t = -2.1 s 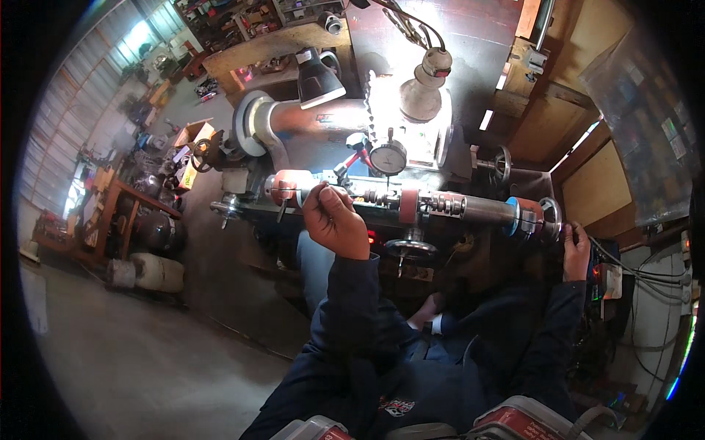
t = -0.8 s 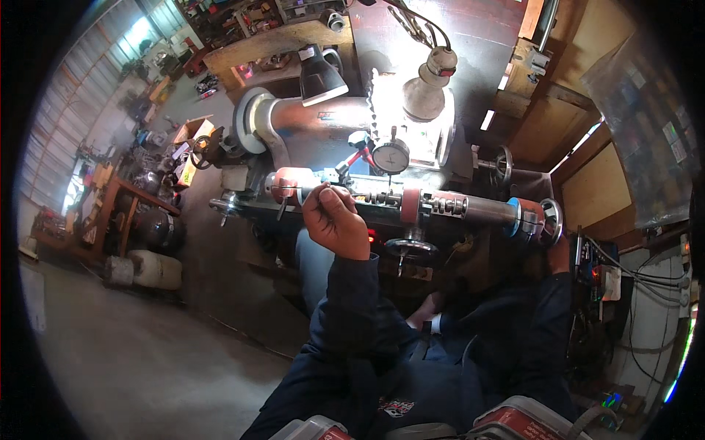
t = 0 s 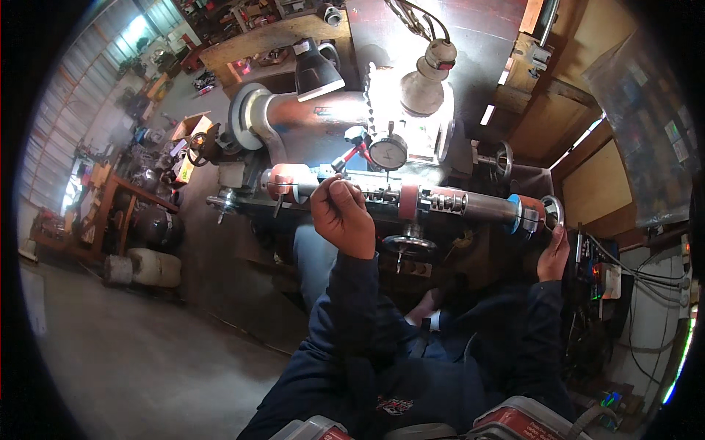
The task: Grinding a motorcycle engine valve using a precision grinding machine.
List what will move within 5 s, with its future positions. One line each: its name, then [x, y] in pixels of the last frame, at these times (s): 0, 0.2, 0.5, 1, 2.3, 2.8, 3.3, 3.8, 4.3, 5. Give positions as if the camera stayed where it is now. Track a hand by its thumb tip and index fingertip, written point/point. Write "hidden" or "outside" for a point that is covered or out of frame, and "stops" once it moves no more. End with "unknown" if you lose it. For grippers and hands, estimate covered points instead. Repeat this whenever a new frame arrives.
left hand: [337, 185]/[341, 180] [340, 185]/[345, 187] [351, 183]/[353, 190] [359, 187]/[357, 195] [399, 191]/[396, 192] [405, 190]/[395, 192] [386, 183]/[381, 192] [395, 192]/[389, 192] [386, 194]/[386, 195] [311, 197]/[316, 192]
right hand: [560, 227]/[552, 222] [555, 236]/[548, 226] [550, 240]/[549, 230] [552, 239]/[544, 229] [554, 237]/[547, 227] [554, 237]/[547, 227] [552, 237]/[547, 228] [551, 238]/[546, 229] [564, 234]/[557, 225] [565, 231]/[564, 227]

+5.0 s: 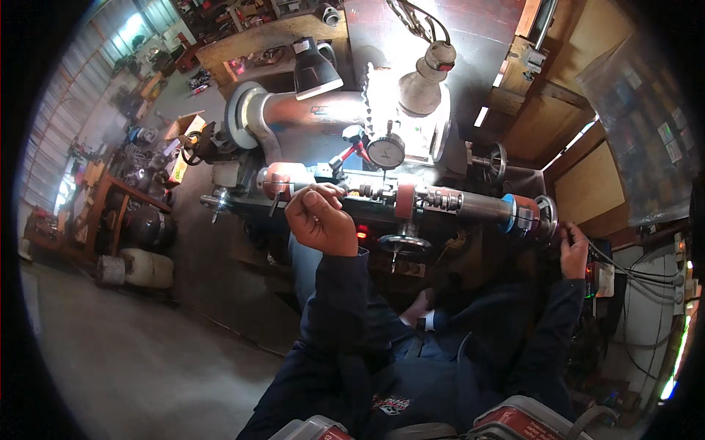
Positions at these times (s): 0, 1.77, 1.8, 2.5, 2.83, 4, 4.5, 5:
left hand: [310, 194]/[314, 191] [338, 184]/[341, 190] [339, 183]/[342, 189] [354, 187]/[352, 188] [354, 183]/[354, 185] [377, 195]/[377, 193] [346, 181]/[341, 180] [369, 177]/[359, 176]
right hand: [558, 230]/[557, 226] [532, 242]/[537, 231] [532, 242]/[536, 231] [530, 242]/[536, 231] [529, 241]/[535, 230] [538, 184]/[542, 181] [544, 224]/[550, 215] [531, 231]/[540, 226]

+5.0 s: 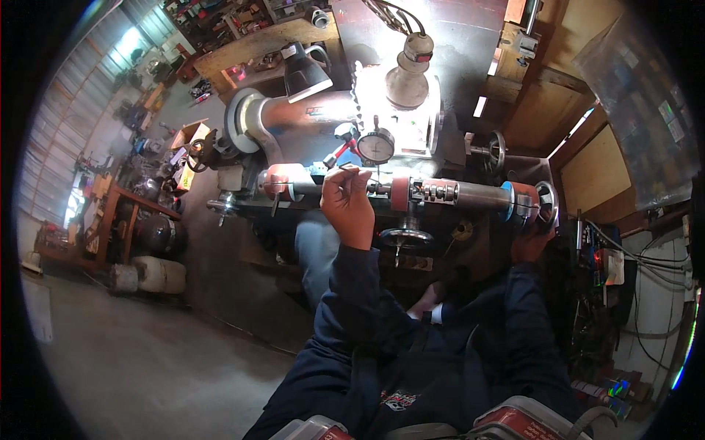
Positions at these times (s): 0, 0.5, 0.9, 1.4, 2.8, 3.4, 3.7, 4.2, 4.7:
L-shaped metal hex key: hidden hidden hidden hidden [420, 185] [424, 182] [426, 180] [430, 177] [406, 170]
left hand: [364, 172]/[354, 172] [367, 173]/[359, 173] [381, 175]/[372, 156] [377, 186]/[379, 178] [417, 179]/[408, 178] [419, 185]/[417, 175] [420, 183]/[418, 176] [434, 184]/[420, 187] [422, 176]/[407, 180]
right hand: [534, 219]/[544, 214] [532, 219]/[544, 215] [538, 221]/[546, 210] [545, 174]/[544, 176] [551, 215]/[560, 202] [416, 181]/[413, 176] [425, 184]/[416, 184] [532, 144]/[541, 127] [551, 199]/[557, 183]

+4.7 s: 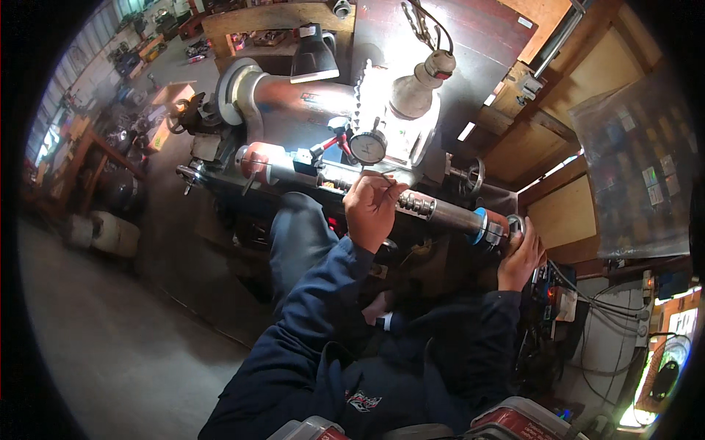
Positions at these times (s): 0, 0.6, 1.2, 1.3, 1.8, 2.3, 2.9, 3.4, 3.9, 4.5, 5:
chrome spindle handwheel: [514, 235] [514, 237] [516, 236] [516, 236] [516, 236] [516, 236] [516, 236] [516, 236] [518, 235] [514, 235] [500, 231]
L-shaped metal hex key: [389, 176] [396, 180] [392, 186] [396, 191] [394, 189] [396, 195] [408, 194] [438, 168] [327, 168] hidden hidden
left hand: [404, 186]/[388, 186] [402, 186]/[393, 184] [400, 190]/[399, 187] [400, 191]/[398, 189] [398, 189]/[393, 189] [394, 194]/[393, 195] [405, 195]/[398, 194] [410, 193]/[398, 197] [346, 172]/[347, 172] [280, 162]/[295, 186] [296, 172]/[307, 157]
right hand: [520, 232]/[528, 219] [507, 248]/[528, 237] [403, 184]/[398, 180] [404, 186]/[399, 185] [403, 181]/[396, 185] [401, 188]/[397, 195] [397, 202]/[402, 185] [420, 178]/[425, 163] [533, 232]/[531, 228] [508, 241]/[508, 237] [496, 238]/[495, 234]

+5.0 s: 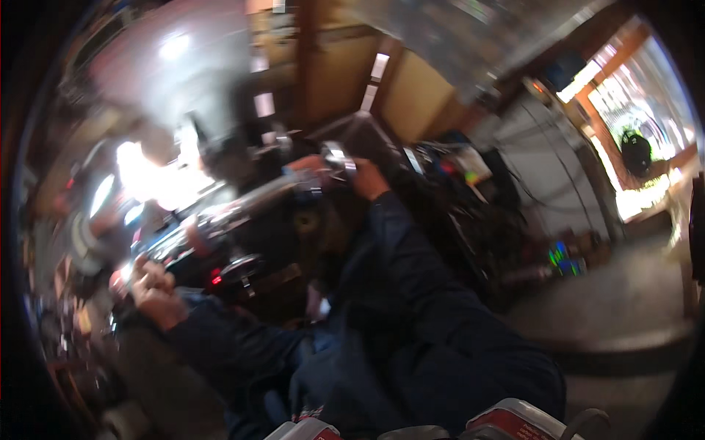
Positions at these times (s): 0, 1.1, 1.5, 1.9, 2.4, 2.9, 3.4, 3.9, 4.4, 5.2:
chrome spindle handwheel: [338, 163] [339, 160] [339, 160] [339, 160] [359, 155] [364, 152] [365, 151] [346, 157] [346, 155] [363, 154]
blue-handled driver tool: hidden hidden hidden [341, 223] [135, 269] [130, 273] [143, 263] [166, 254] [172, 264] [152, 269]
left hand: [147, 272]/[144, 254] [157, 262]/[162, 251] [275, 247]/[285, 257] [336, 245]/[340, 224] [130, 276]/[130, 252] [135, 273]/[125, 263] [155, 259]/[141, 251] [183, 246]/[169, 240] [185, 251]/[168, 249] [162, 256]/[151, 256]
right hand: [347, 169]/[345, 166] [515, 223]/[524, 232] [506, 223]/[512, 231] [363, 242]/[362, 220] [382, 171]/[372, 158] [375, 140]/[369, 137] [362, 134]/[352, 133] [343, 143]/[336, 134] [344, 144]/[337, 134] [366, 168]/[364, 163]

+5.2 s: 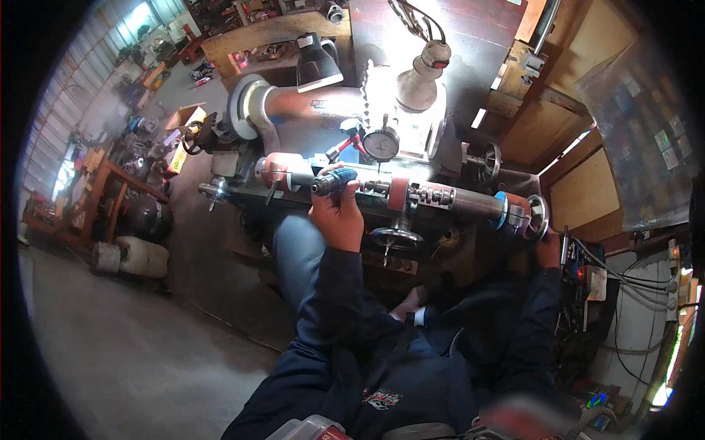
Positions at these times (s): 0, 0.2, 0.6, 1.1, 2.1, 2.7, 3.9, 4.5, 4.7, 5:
L-shaped metal hex key: hidden hidden hidden hidden [423, 324] [441, 270] [556, 166] [512, 151] stops
left hand: [356, 179]/[341, 170] [358, 179]/[341, 169] [355, 180]/[341, 170] [351, 180]/[336, 168] [410, 313]/[417, 317] [430, 272]/[442, 260] [262, 166]/[259, 156] [264, 167]/[257, 155] [260, 166]/[254, 157] [262, 164]/[261, 157]
right hand: [533, 231]/[532, 225] [548, 235]/[547, 231] [553, 201]/[549, 201] [531, 230]/[531, 226] [551, 345]/[553, 346] [450, 292]/[444, 285] [555, 187]/[552, 185] [520, 177]/[516, 180] stops

